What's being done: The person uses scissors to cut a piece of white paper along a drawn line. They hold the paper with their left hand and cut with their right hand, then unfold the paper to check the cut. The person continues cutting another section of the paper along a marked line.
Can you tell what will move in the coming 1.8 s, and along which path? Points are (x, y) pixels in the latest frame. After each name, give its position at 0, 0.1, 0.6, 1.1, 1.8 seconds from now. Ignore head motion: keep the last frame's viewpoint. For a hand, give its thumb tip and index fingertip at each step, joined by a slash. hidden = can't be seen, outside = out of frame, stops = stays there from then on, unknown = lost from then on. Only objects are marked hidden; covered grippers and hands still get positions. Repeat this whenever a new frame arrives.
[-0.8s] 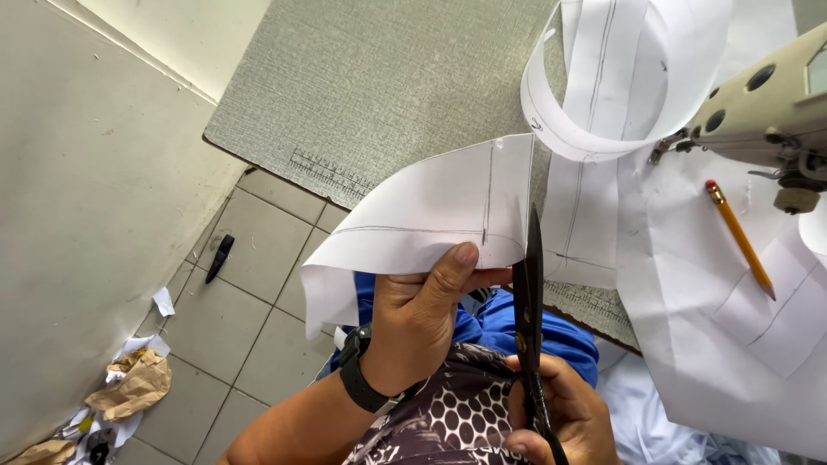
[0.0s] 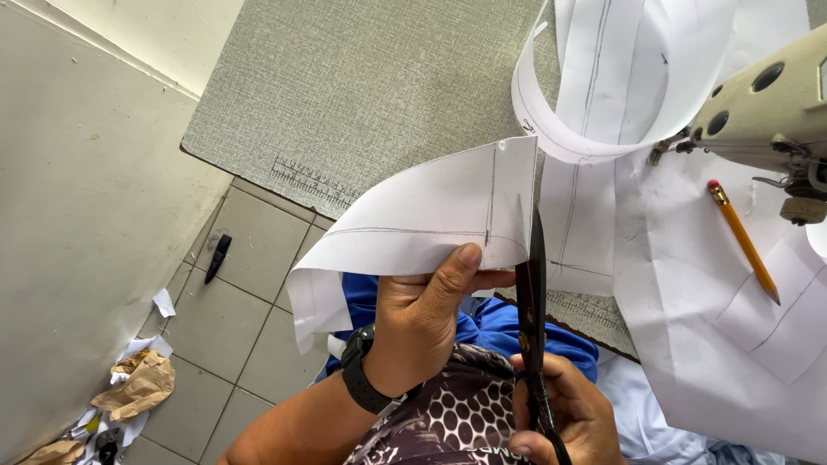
white paper pattern strip with pencil lines: (434, 212) (435, 212) (433, 210) (439, 213) (446, 224)
black scissors: (532, 325) (532, 325) (533, 328) (539, 336) (547, 344)
left hand: (470, 259)/(486, 236) (469, 259)/(486, 236) (470, 257)/(484, 228) (479, 265)/(493, 239) (486, 279)/(502, 256)
right hand: (507, 442)/(515, 360) (507, 440)/(517, 358) (508, 442)/(520, 362) (518, 448)/(528, 368) (532, 457)/(537, 377)

